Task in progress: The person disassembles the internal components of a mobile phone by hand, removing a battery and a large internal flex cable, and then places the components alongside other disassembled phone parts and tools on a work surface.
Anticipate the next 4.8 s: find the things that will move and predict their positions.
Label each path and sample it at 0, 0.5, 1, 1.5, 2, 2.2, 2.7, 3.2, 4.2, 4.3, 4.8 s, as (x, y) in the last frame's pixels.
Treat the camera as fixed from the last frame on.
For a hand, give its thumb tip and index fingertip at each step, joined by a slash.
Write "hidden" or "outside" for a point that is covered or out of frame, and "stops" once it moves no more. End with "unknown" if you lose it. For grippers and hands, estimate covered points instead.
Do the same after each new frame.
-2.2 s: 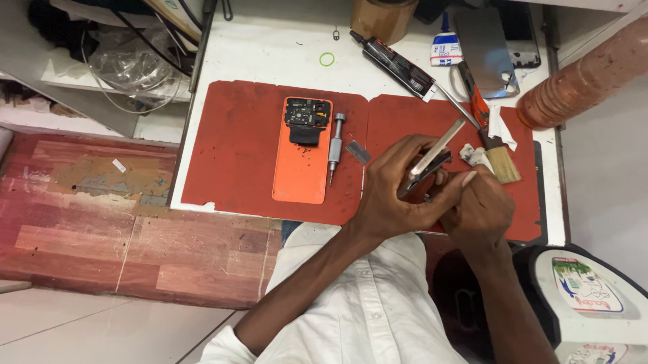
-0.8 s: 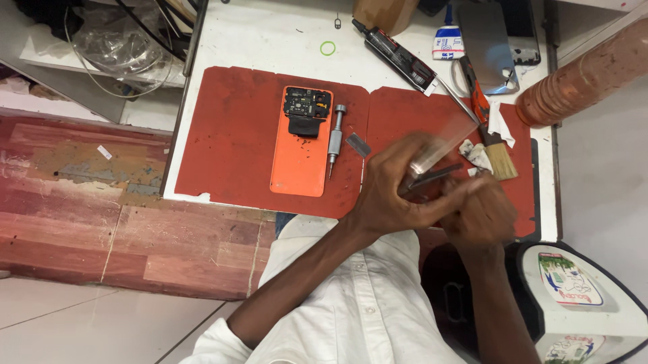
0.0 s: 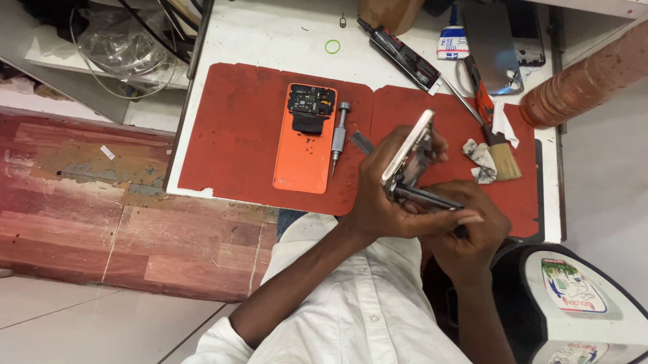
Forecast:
opened smartphone with exposed circuit board: (408, 150) (386, 160) (380, 169) (365, 163) (358, 165) (354, 167) (338, 172) (340, 183) (351, 181) (349, 179) (347, 176)
phone battery with white label: (427, 197) (432, 219) (422, 224) (489, 191) (433, 201) (417, 208) (461, 163) (402, 149) (413, 158) stops
left hand: (465, 221)/(436, 140) (431, 241)/(388, 141) (403, 251)/(392, 154) (391, 177)/(404, 124) (395, 158)/(401, 129) (402, 168)/(400, 133) (308, 130)/(383, 121) (269, 128)/(396, 143) (296, 127)/(389, 151) (296, 123)/(383, 154) (293, 122)/(379, 146)
right hand: (414, 206)/(430, 194) (416, 210)/(428, 200) (404, 220)/(421, 213) (479, 190)/(479, 182) (504, 201)/(447, 184) (501, 203)/(427, 200) (488, 153)/(471, 167) (427, 139)/(431, 130) (398, 196)/(403, 187) (400, 196)/(406, 190) (389, 205)/(406, 162)

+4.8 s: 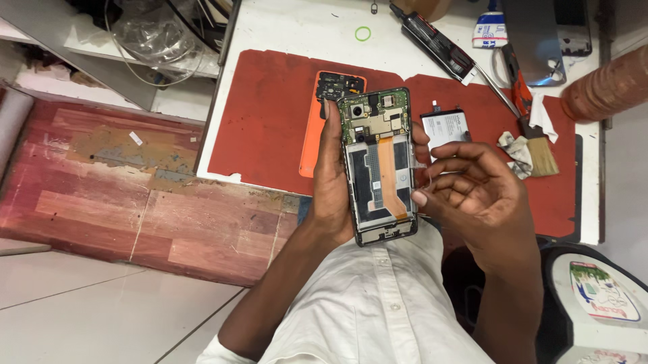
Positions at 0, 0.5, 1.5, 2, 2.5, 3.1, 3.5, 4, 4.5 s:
opened smartphone with exposed circuit board: (378, 167) (366, 165) (398, 156) (410, 147) (414, 150) (401, 150) (400, 150) (398, 147) (403, 151)
left hand: (323, 109)/(412, 136) (304, 109)/(403, 130) (353, 133)/(430, 144) (370, 129)/(437, 135) (375, 136)/(441, 127) (355, 149)/(430, 129) (356, 150)/(429, 133) (355, 147)/(425, 129) (359, 163)/(426, 132)
right hand: (419, 199)/(439, 153) (416, 193)/(439, 161) (378, 196)/(385, 186) (396, 172)/(398, 175) (406, 179)/(410, 177) (389, 185)/(397, 172) (388, 180)/(396, 182) (395, 176)/(396, 184) (392, 188)/(407, 176)

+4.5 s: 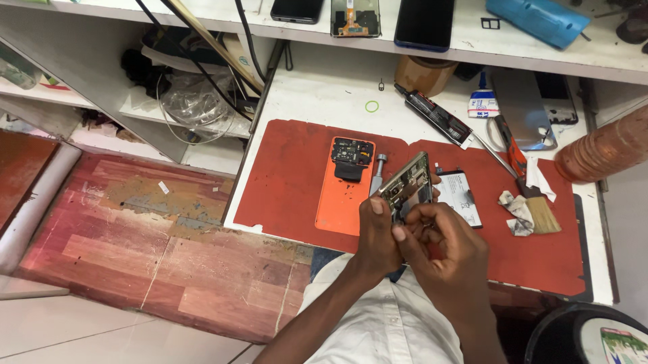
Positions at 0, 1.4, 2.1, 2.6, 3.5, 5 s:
translucent plastic film: hidden hidden hidden hidden (431, 217) (418, 211)
left hand: (371, 205)/(427, 182) (365, 190)/(421, 181) (373, 209)/(436, 188) (409, 219)/(434, 189) (449, 215)/(440, 188) (410, 199)/(432, 182)
right hand: (399, 227)/(412, 218) (410, 224)/(411, 234) (402, 237)/(413, 229) (406, 246)/(413, 235) (424, 245)/(419, 240) (407, 240)/(413, 239)

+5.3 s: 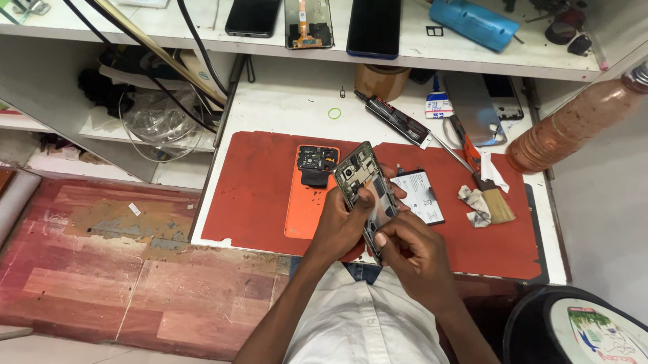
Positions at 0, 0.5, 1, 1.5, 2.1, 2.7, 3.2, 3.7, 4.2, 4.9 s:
opened smartphone with exposed circuit board: (368, 197) (369, 201) (363, 196) (367, 185) (375, 196) (364, 196) (365, 197) (367, 201) (376, 210) (375, 210)
translucent plastic film: (381, 206) (382, 208) (376, 202) (381, 202) (386, 202) (380, 204) (377, 205) (387, 210) (391, 216) (390, 216)
left hand: (363, 194)/(390, 175) (361, 176)/(390, 176) (360, 173)/(389, 164) (377, 182)/(393, 192) (370, 188)/(388, 179) (346, 179)/(382, 186) (360, 177)/(379, 183) (372, 186)/(385, 193) (377, 193)/(390, 194) (389, 209)/(393, 190)
right hand: (378, 237)/(380, 243) (380, 236)/(378, 243) (362, 243)/(376, 237) (379, 228)/(387, 233) (387, 218)/(388, 233) (397, 215)/(395, 221) (375, 237)/(380, 229) (394, 236)/(393, 229) (404, 240)/(401, 228) (401, 239)/(401, 226)

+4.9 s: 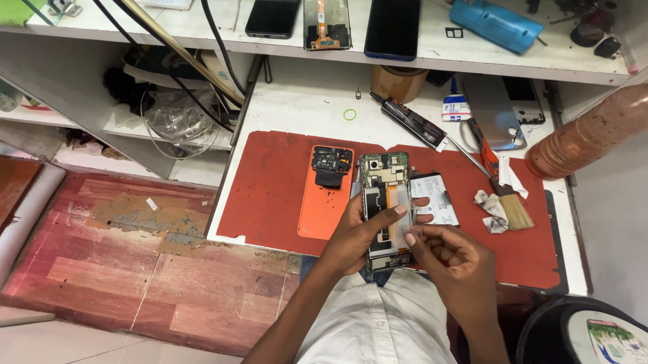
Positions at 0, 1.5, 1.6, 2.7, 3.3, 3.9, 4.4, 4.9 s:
opened smartphone with exposed circuit board: (387, 211) (384, 211) (384, 211) (379, 211) (376, 210) (375, 210) stops
left hand: (401, 210)/(405, 192) (401, 209)/(401, 197) (400, 209)/(399, 196) (396, 204)/(374, 175) (391, 203)/(360, 166) (390, 200)/(365, 168) (386, 195)/(364, 168) (383, 192)/(362, 166)
right hand: (412, 240)/(413, 227) (406, 242)/(419, 210) (405, 241)/(420, 208) (407, 247)/(400, 225) (404, 247)/(399, 228) (408, 256)/(400, 234) (417, 267)/(394, 240) (418, 264)/(391, 243)

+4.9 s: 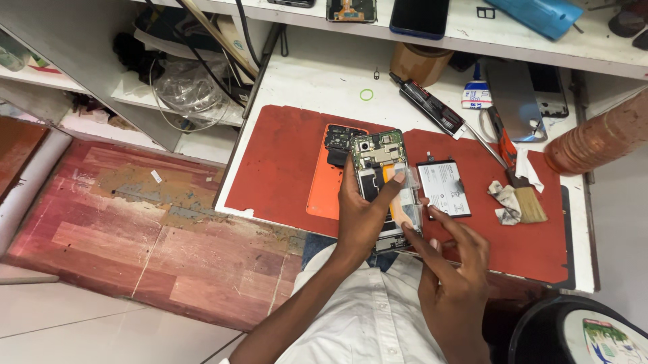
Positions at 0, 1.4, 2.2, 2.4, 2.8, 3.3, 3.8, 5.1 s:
left hand: (400, 176)/(379, 148) (403, 177)/(387, 151) (367, 186)/(369, 154) (368, 189)/(370, 157) (370, 192)/(371, 159) (370, 190)/(374, 159) (369, 189)/(370, 159) (363, 173)/(371, 152)
right hand: (431, 252)/(405, 228) (429, 203)/(467, 171) (461, 190)/(465, 175) (466, 192)/(471, 177) (470, 193)/(474, 177) (466, 193)/(470, 178) (467, 191)/(472, 175) (388, 184)/(396, 171)

